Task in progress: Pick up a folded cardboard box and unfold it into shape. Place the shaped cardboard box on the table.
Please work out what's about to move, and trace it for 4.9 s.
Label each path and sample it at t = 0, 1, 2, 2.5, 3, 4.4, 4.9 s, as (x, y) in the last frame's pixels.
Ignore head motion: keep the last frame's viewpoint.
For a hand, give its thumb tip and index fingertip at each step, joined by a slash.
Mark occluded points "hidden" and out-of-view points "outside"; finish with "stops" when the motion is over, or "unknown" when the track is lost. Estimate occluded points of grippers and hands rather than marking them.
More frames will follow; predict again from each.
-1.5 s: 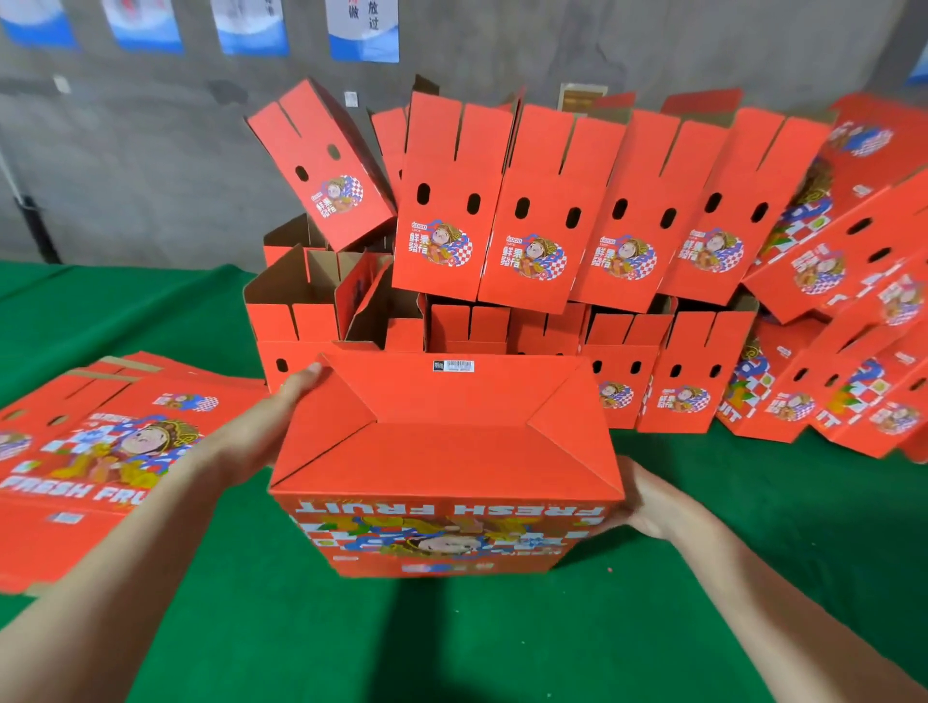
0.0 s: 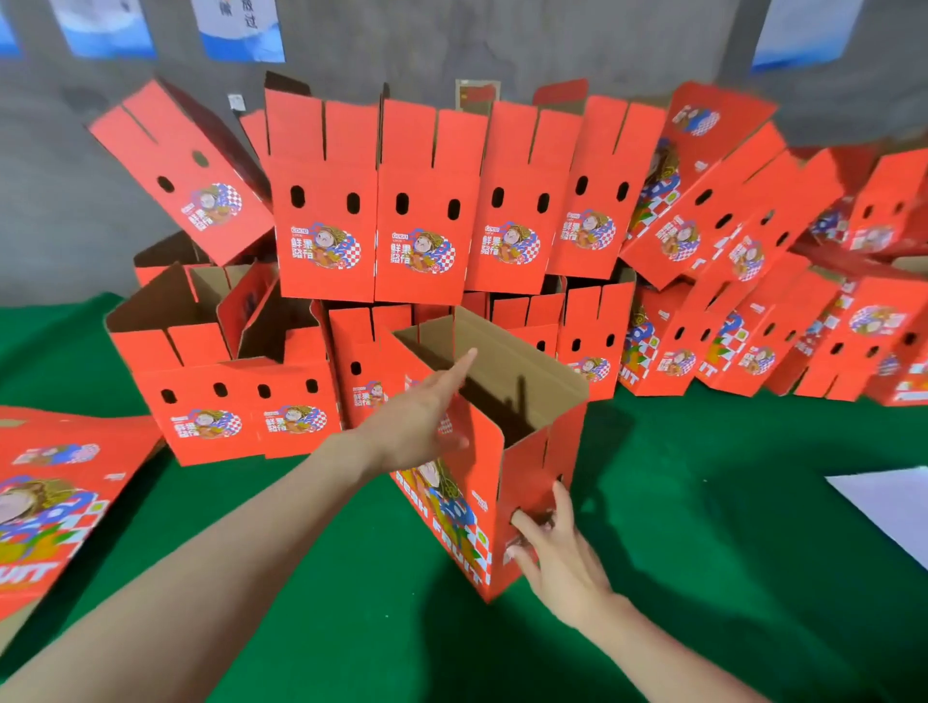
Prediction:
red fresh fruit cardboard box: (486, 449) (830, 374) (648, 364) stops
red fresh fruit cardboard box: (51, 507) (51, 507) (51, 507) outside outside outside outside
left hand: (463, 438)/(478, 348) (600, 391)/(612, 378) (470, 406)/(475, 399) outside (20, 591)/outside outside (59, 312)/outside
right hand: (512, 546)/(509, 520) (801, 471)/(798, 447) (647, 415)/(657, 411) (302, 546)/(288, 553) (182, 568)/(171, 566) (77, 383)/(65, 345) (393, 319)/(425, 305)

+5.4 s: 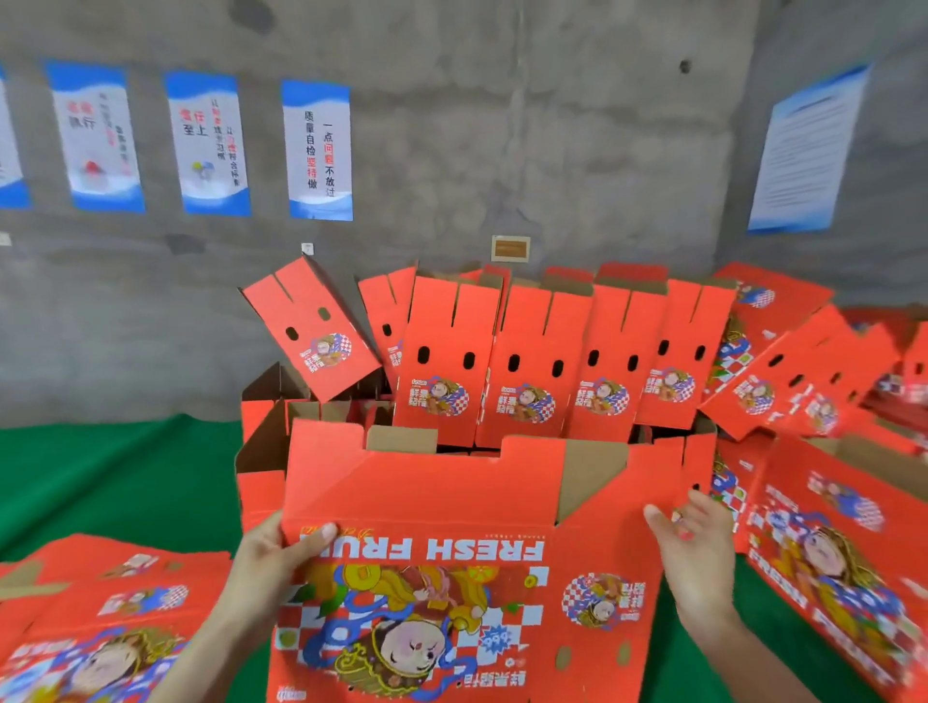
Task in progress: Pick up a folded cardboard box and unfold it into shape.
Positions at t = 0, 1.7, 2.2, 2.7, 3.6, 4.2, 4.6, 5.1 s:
red fresh fruit cardboard box: (471, 573) (467, 583) (470, 585) (496, 607) (488, 620) (485, 618) (478, 619) (488, 622)
right hand: (648, 508)/(663, 492) (568, 505)/(565, 520) (579, 504)/(586, 528) (593, 519)/(588, 546) (566, 554)/(574, 529) (540, 558)/(501, 486) (534, 540)/(514, 470) (579, 566)/(543, 534)

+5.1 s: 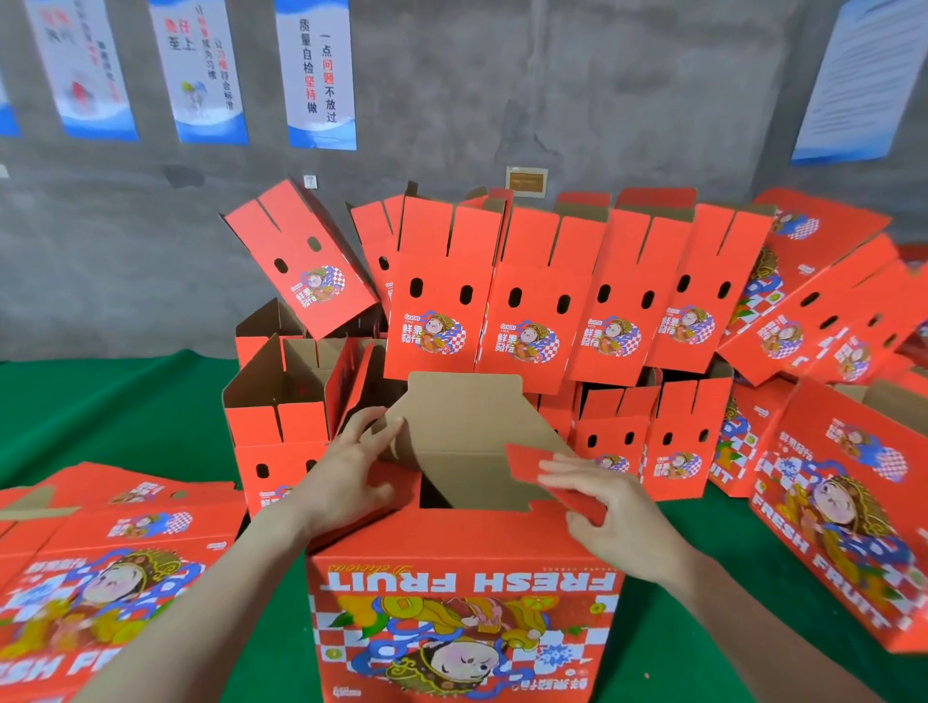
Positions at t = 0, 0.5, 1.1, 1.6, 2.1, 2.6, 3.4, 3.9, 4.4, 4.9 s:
red fresh fruit cardboard box: (464, 565) (460, 577) (468, 586) (466, 587) (468, 590) (461, 601) (492, 604) (535, 545) (616, 564) (637, 567)
left hand: (390, 485)/(400, 414) (406, 442)/(411, 460) (423, 500)/(413, 434) (426, 509)/(424, 436) (407, 474)/(400, 407) (363, 489)/(359, 513) (330, 531)/(342, 549) (343, 596)/(333, 586) (459, 574)/(438, 509) (622, 525)/(608, 511)
right hand: (569, 509)/(533, 477) (578, 493)/(564, 504) (505, 489)/(497, 442) (522, 497)/(497, 453) (524, 495)/(499, 456) (586, 438)/(577, 427) (625, 561)/(596, 553) (622, 643)/(628, 558) outside/(629, 661) (607, 680)/(600, 637)

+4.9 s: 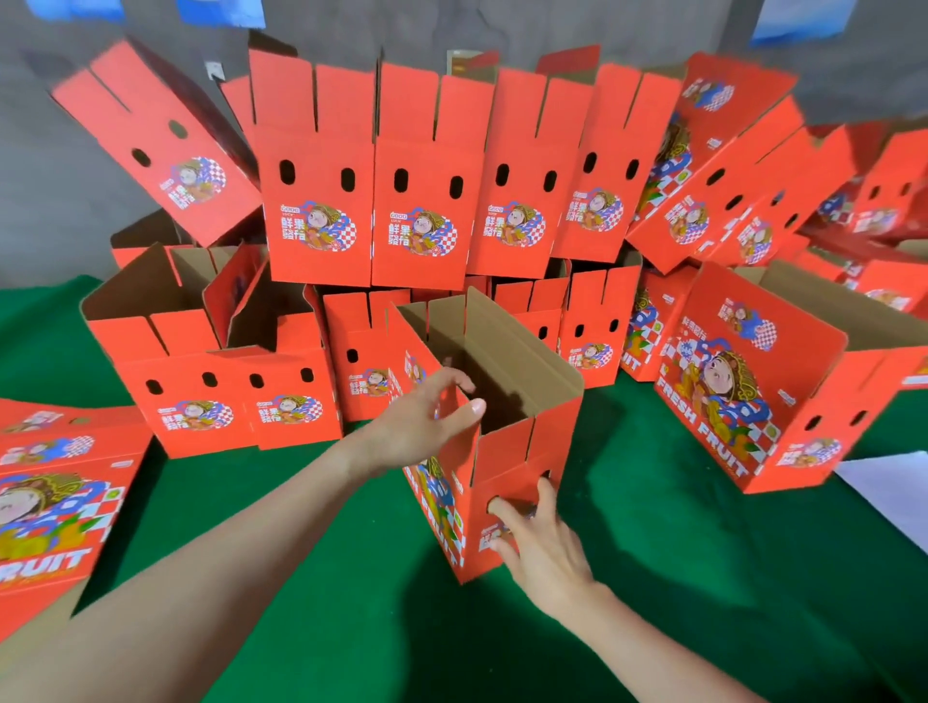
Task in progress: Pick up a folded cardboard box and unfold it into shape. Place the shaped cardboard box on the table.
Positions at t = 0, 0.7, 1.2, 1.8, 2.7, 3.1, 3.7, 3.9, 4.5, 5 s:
red fresh fruit cardboard box: (486, 432) (687, 379) (744, 375) (743, 362) (569, 360) stops
red fresh fruit cardboard box: (51, 515) hidden hidden hidden outside outside outside outside (87, 438) (306, 429)
left hand: (485, 399)/(478, 388) (631, 372)/(647, 377) (579, 338)/(592, 342) (450, 386)/(459, 390) (41, 527)/(13, 500) outside outside outside outside (4, 348)/outside
right hand: (489, 536)/(486, 503) (654, 483)/(665, 470) (738, 445)/(743, 429) (690, 442)/(703, 386) (224, 501)/(222, 475) (124, 597)/(138, 559) (70, 537)/(55, 565) (43, 511)/(31, 525) (106, 417)/(141, 381) (357, 394)/(379, 374)

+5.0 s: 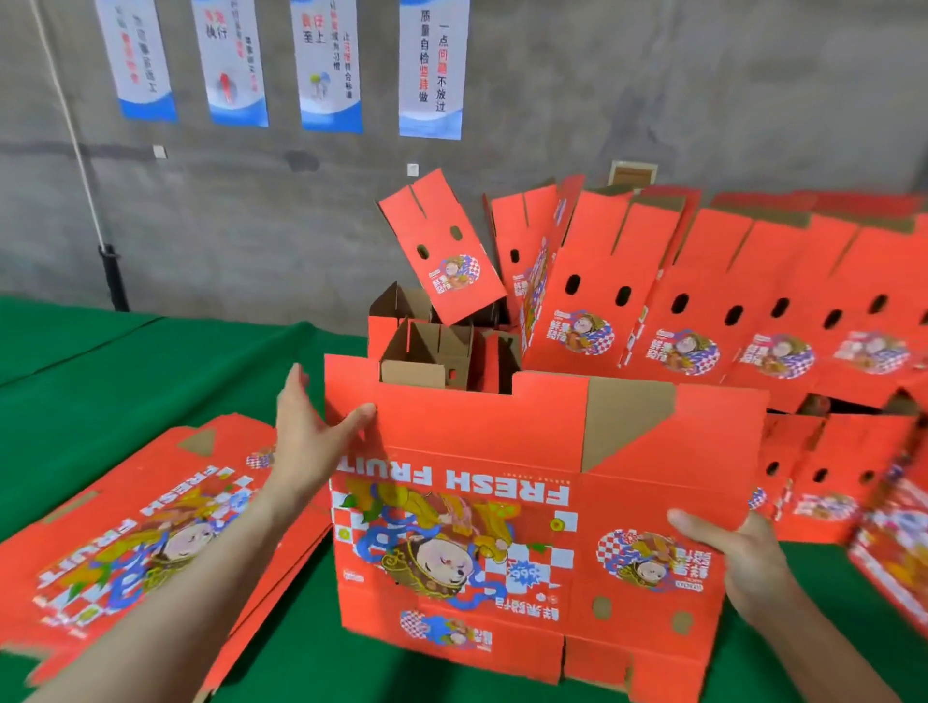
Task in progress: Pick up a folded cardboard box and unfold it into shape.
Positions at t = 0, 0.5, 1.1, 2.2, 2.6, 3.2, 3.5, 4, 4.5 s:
red fresh fruit cardboard box: (529, 522) (585, 551) (596, 563) (653, 580) (658, 586) (636, 572) (644, 575) (632, 574) (628, 569)
left hand: (370, 411)/(324, 374) (444, 448)/(444, 428) (483, 471)/(482, 442) (527, 431)/(530, 480) (530, 475)/(547, 474) (514, 520)/(517, 467) (512, 524)/(556, 452) (563, 472)/(568, 459) (557, 463)/(563, 406)
right hand: (665, 523)/(668, 500) (770, 496)/(784, 463) (680, 512)/(699, 514) (788, 514)/(759, 530) (786, 511)/(846, 578) (762, 556)/(782, 503) (810, 570)/(769, 497) (796, 559)/(781, 462) (756, 560)/(721, 524)

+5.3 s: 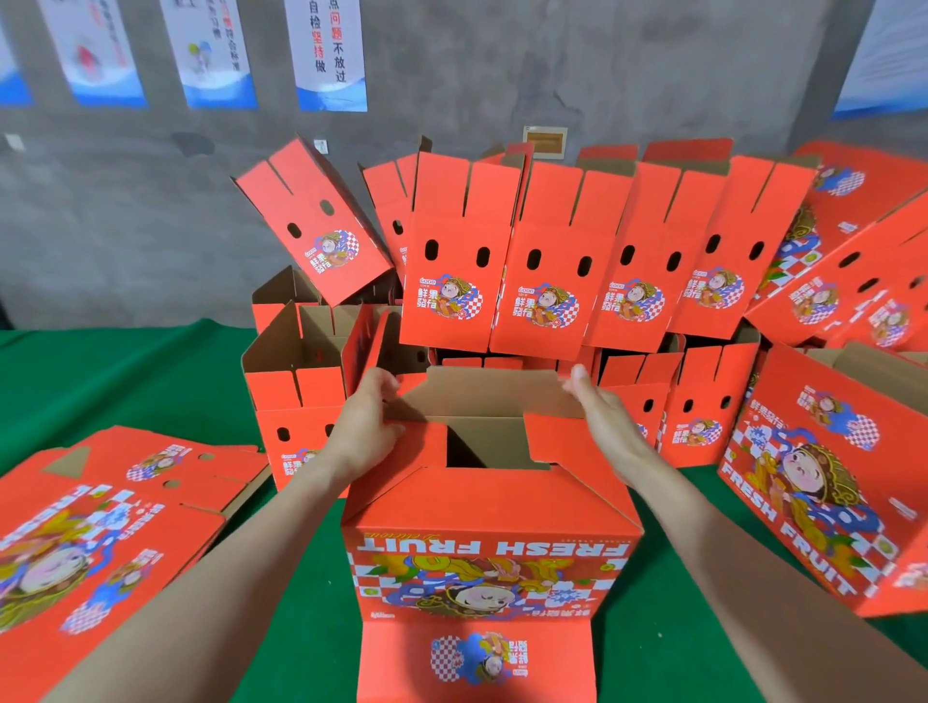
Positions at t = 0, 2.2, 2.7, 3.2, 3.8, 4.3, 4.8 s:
red fresh fruit cardboard box: (489, 522) (488, 494) (487, 521) (522, 507) (615, 530) (613, 527) (703, 496)
left hand: (392, 425)/(397, 392) (374, 440)/(371, 475) (332, 512)/(340, 500) (375, 576)/(406, 526) (520, 504)/(514, 423) (582, 488)/(599, 464) (712, 471)/(706, 466)
right hand: (572, 366)/(540, 376) (618, 466)/(591, 481) (645, 579)/(638, 474) (656, 575)/(673, 493) (632, 667)/(625, 621) (623, 644)/(583, 596) (747, 606)/(738, 585)

